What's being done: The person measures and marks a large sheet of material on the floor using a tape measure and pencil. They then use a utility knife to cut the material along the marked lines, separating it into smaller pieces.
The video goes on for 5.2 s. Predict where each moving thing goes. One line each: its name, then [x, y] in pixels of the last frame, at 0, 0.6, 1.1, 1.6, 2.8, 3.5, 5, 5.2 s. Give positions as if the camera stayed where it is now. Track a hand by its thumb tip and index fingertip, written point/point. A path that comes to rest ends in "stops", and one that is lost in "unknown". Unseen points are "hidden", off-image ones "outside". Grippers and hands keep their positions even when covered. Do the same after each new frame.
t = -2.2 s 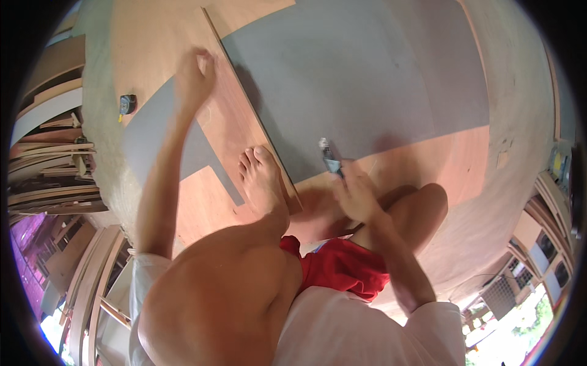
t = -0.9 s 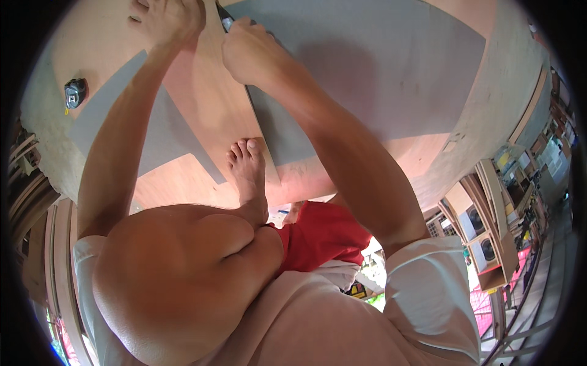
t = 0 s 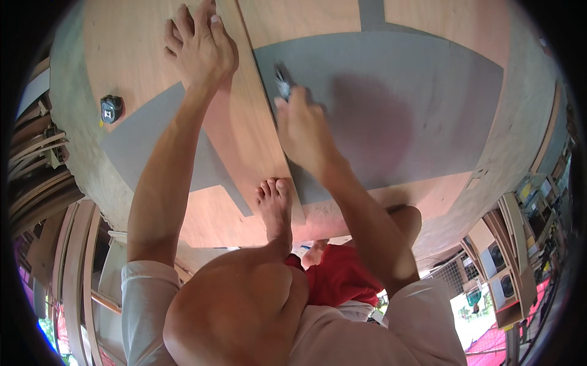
utility knife: [283, 87] [260, 65] [309, 224] [263, 63] [291, 160] [343, 223] stops
rectangular gray laminate sheet: [381, 110] [381, 110] [381, 110] [381, 110] [381, 110] [381, 110] [367, 279] [319, 255]
left hand: [216, 20]/outside [213, 21]/[205, 2] [205, 21]/[195, 5] [219, 19]/outside [210, 16]/outside [224, 76]/[197, 51] [259, 149]/[241, 126] [256, 146]/[244, 123]
right hand: [283, 108]/[295, 108] [263, 83]/[281, 84] [306, 231]/[315, 227] [268, 87]/[282, 82] [290, 174]/[297, 164] [364, 201]/[376, 189] [411, 282]/[427, 259] [374, 302]/[382, 278]

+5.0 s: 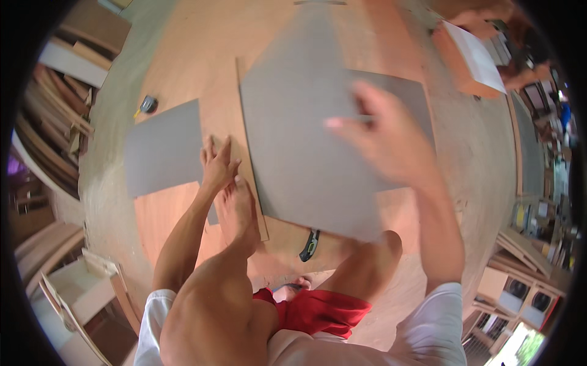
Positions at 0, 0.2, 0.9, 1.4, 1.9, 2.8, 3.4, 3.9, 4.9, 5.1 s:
utility knife: [310, 245] [310, 245] [310, 245] [310, 245] [310, 245] [310, 245] [310, 245] [310, 245] [321, 218] [330, 226]
rectangular gray laminate sheet: [307, 142] [264, 130] [508, 147] hidden hidden hidden hidden hidden hidden hidden
left hand: [242, 161]/[233, 138] [241, 162]/[236, 140] [259, 156]/[245, 128] [268, 173]/[260, 145] [271, 183]/[261, 153] [271, 177]/[262, 145] [270, 176]/[261, 145] [261, 184]/[253, 151] [158, 221]/[145, 217] [147, 201]/[136, 194]
right hand: [350, 127]/[358, 114] [309, 126]/[312, 114] [514, 199]/[513, 186] unknown

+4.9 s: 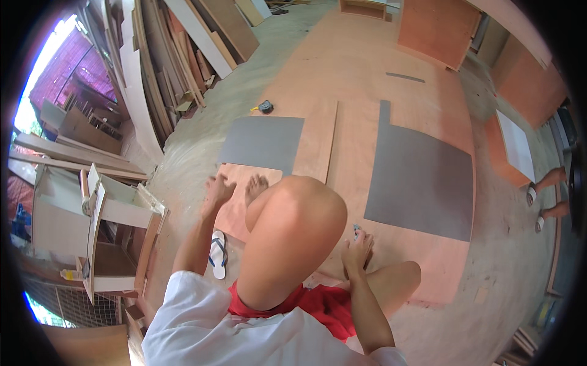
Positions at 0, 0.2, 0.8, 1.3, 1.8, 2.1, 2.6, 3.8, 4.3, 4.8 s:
L-shaped gray laminate sheet: [262, 143] [262, 143] [267, 150] [265, 146] [252, 146] [278, 144] [321, 135] [296, 152] [293, 144] [281, 155]
long plywood straightedge board: [317, 151] [317, 151] [314, 153] [350, 127] [371, 132] stops
left hand: [233, 185]/[224, 178] [233, 168]/[225, 161] [229, 155]/[214, 153] [206, 144]/[210, 139] [186, 145]/[190, 137] [194, 173]/[199, 164] [303, 182]/[312, 187] [278, 204]/[283, 208] [280, 191]/[284, 201] [262, 208]/[266, 214]
right hand: [348, 240]/[359, 228] [316, 241]/[332, 224] [282, 213]/[312, 194] [342, 165]/[361, 148] [310, 174]/[315, 185] [335, 142]/[344, 142] [370, 171]/[384, 166] [350, 243]/[361, 236] [350, 181]/[365, 175] unknown

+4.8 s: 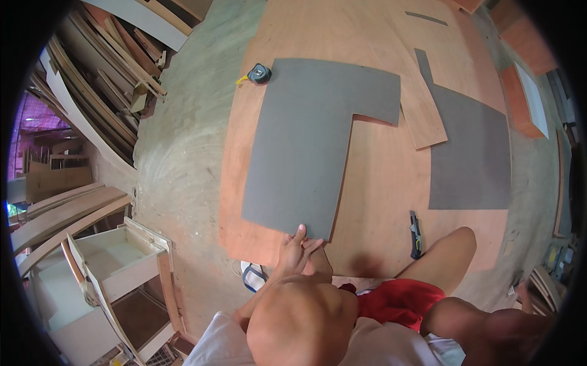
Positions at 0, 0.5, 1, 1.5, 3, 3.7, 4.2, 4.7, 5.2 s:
L-shaped gray laminate sheet: [305, 139] [305, 145] [304, 160] [301, 142] [286, 131] [300, 128] [297, 136] [300, 139] [300, 139]
gray and yellow tape measure: [259, 74] [259, 74] [259, 74] [259, 74] [225, 187] [216, 189] [257, 210] [309, 219] [291, 202]
orange pencil: hidden [447, 167] [328, 221] [338, 189] [304, 181] [335, 171] [332, 183] [300, 207] [279, 204]
left hand: [304, 225]/[307, 227] [301, 235]/[301, 237] [293, 255]/[297, 254] [306, 239]/[311, 244] [229, 186]/[215, 179] [217, 192]/[209, 186] [259, 218]/[253, 207] [313, 233]/[304, 214] [277, 228]/[277, 230]

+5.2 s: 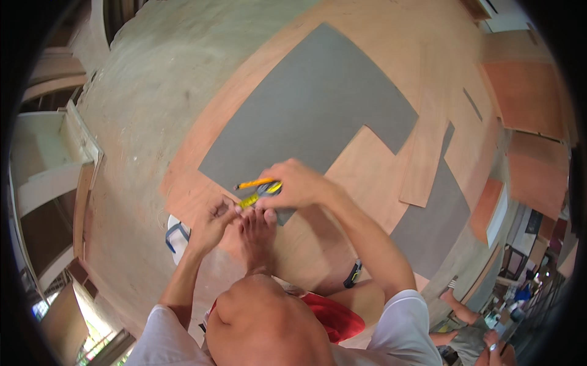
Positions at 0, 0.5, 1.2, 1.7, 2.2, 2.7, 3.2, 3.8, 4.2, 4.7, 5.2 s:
gray and yellow tape measure: [270, 188] [289, 74] [322, 21] [327, 20] [337, 23] [332, 22] [332, 22] [321, 21] [318, 23] [308, 20] [311, 19]
orange pencil: [257, 183] [280, 56] [320, 16] [333, 16] [337, 19] [341, 19] [343, 20] [344, 16] [352, 34] [318, 45] [323, 41]
left hand: [236, 205]/[235, 206] [199, 169]/[197, 177] [203, 177]/[199, 169] [202, 177]/[201, 168] [201, 177]/[199, 169] [202, 176]/[200, 170] [201, 175]/[198, 168] [202, 173]/[199, 168] [200, 176]/[197, 174] stops
right hand: [265, 201]/[266, 180] [282, 85]/[293, 70] [320, 38]/[326, 29] [327, 38]/[329, 31] [330, 40]/[334, 32] [325, 37]/[327, 30] [322, 34]/[325, 24] [327, 36]/[331, 26] [320, 42]/[345, 47] [307, 53]/[314, 58] [315, 50]/[322, 53]

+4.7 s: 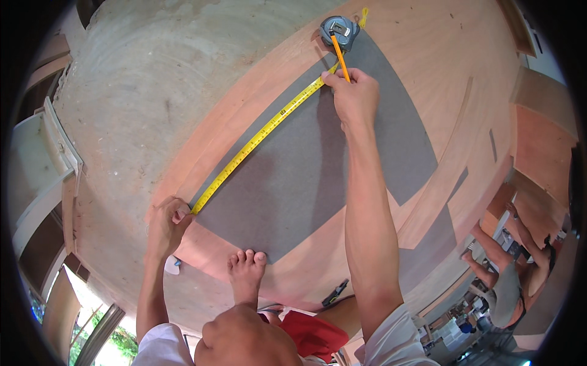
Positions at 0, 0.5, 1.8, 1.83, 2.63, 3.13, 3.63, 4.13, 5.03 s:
orange pencil: [341, 60] [350, 55] [401, 87] [396, 76] [399, 79] [381, 81] stops
left hand: [191, 218]/[186, 214] [190, 219]/[182, 217] [319, 79]/[315, 76] [319, 79]/[315, 76] [326, 75]/[318, 72] stops
right hand: [325, 71]/[332, 77] [337, 67]/[344, 72] [399, 58]/[366, 70] [396, 52]/[361, 68] [374, 59]/[361, 71] [345, 73]/[347, 74] stops

